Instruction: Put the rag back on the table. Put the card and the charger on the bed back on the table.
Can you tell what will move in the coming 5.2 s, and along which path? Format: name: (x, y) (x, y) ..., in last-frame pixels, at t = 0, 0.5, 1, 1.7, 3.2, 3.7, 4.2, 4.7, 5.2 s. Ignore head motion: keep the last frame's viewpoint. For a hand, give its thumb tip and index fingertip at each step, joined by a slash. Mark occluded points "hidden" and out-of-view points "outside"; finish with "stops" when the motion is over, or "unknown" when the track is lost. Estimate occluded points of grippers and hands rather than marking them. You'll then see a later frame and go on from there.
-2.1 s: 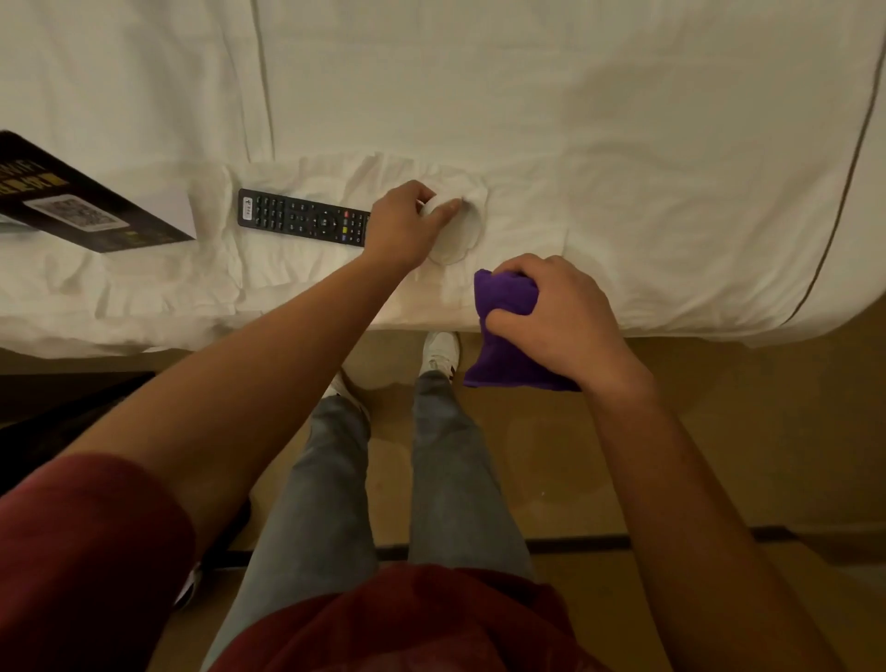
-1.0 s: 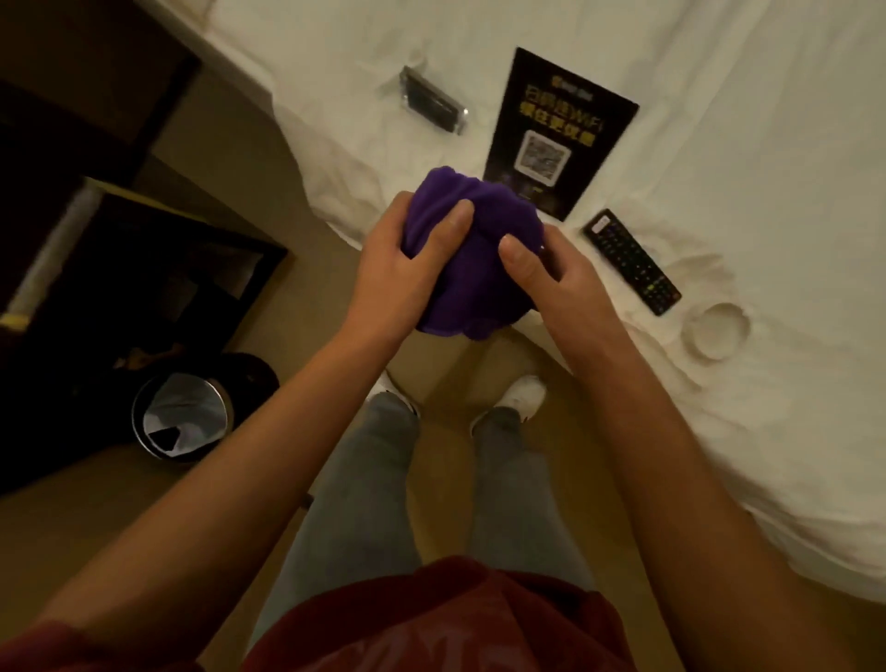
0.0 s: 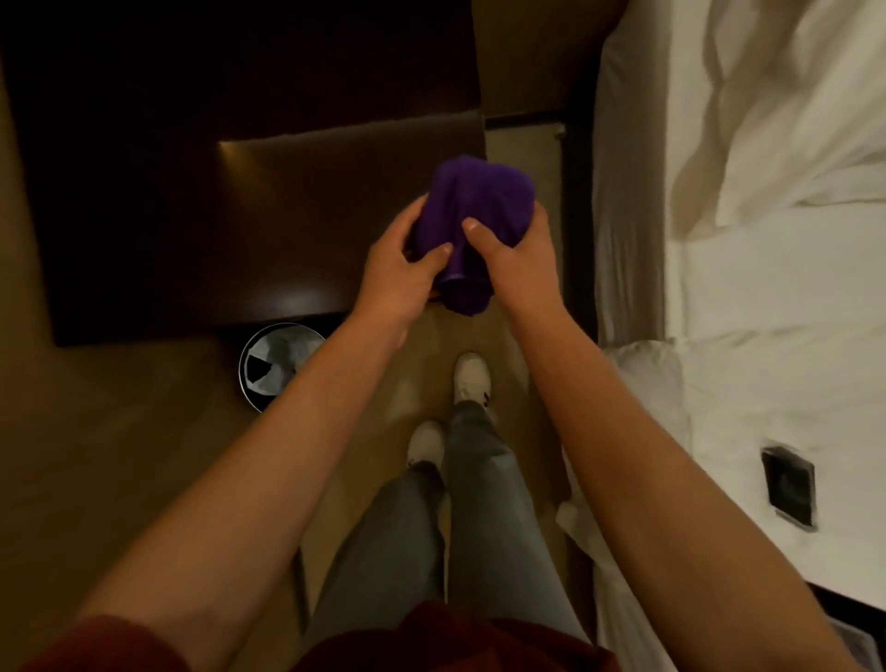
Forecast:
purple rag: (472, 226) (438, 191) (446, 181) (438, 212) stops
black WiFi QR code card: (853, 621) (853, 621) (853, 621) (853, 621) (853, 621) (877, 635) outside (508, 110) outside
small dark charger: (790, 486) (790, 486) (790, 486) (790, 486) (782, 496) (812, 500) (717, 322) (302, 93) outside
left hand: (448, 248)/(428, 196) (429, 231)/(400, 188) (431, 201)/(406, 177) (419, 210)/(379, 185) (773, 511)/(808, 490) (832, 518)/(832, 487) (729, 342)/(740, 300) (273, 101)/(293, 57) outside
right hand: (464, 225)/(511, 196) (435, 208)/(472, 161) (447, 202)/(485, 169) (461, 196)/(508, 164) outside outside outside (541, 177)/(524, 166) outside

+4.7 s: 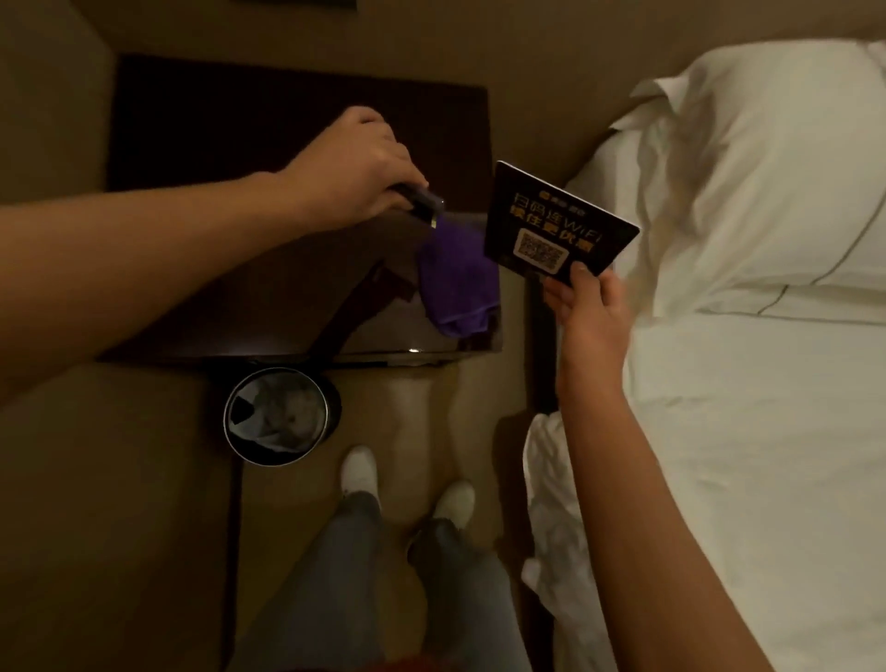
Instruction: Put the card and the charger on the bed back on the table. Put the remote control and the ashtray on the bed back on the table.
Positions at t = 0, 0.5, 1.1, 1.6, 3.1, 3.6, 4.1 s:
black WiFi QR code card: (554, 230) (379, 86) (288, 21) (271, 37) (274, 45) stops
small dark charger: (415, 198) (223, 81) (203, 58) (205, 73) (200, 79) stops
left hand: (401, 201)/(417, 178) (210, 88)/(215, 63) (188, 62)/(192, 45) (200, 76)/(205, 56) (285, 116)/(253, 51) (419, 238)/(411, 179) (597, 449)/(620, 414)
right hand: (576, 269)/(567, 261) (410, 117)/(400, 113) (321, 47)/(317, 46) (309, 65)/(306, 66) (372, 102)/(409, 75) (484, 258)/(533, 233) (665, 484)/(710, 473)

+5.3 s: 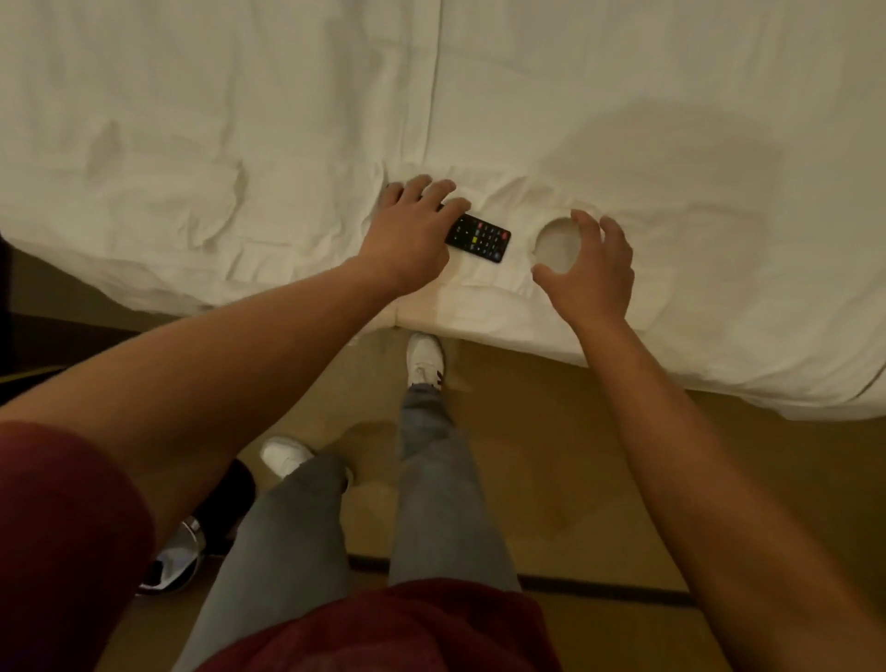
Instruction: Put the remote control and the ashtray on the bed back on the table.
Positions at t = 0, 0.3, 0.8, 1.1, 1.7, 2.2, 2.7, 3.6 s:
black remote control: (465, 233) (467, 234) (445, 215) (308, 221) outside outside outside outside
round white ashtray: (562, 248) (559, 243) (522, 206) (334, 225) outside outside outside outside
left hand: (441, 240)/(459, 201) (431, 229)/(449, 201) (405, 219)/(415, 189) (257, 238)/(260, 201) outside outside outside outside
right hand: (535, 269)/(576, 216) (528, 270)/(575, 212) (496, 233)/(556, 175) (372, 245)/(416, 161) outside outside outside outside

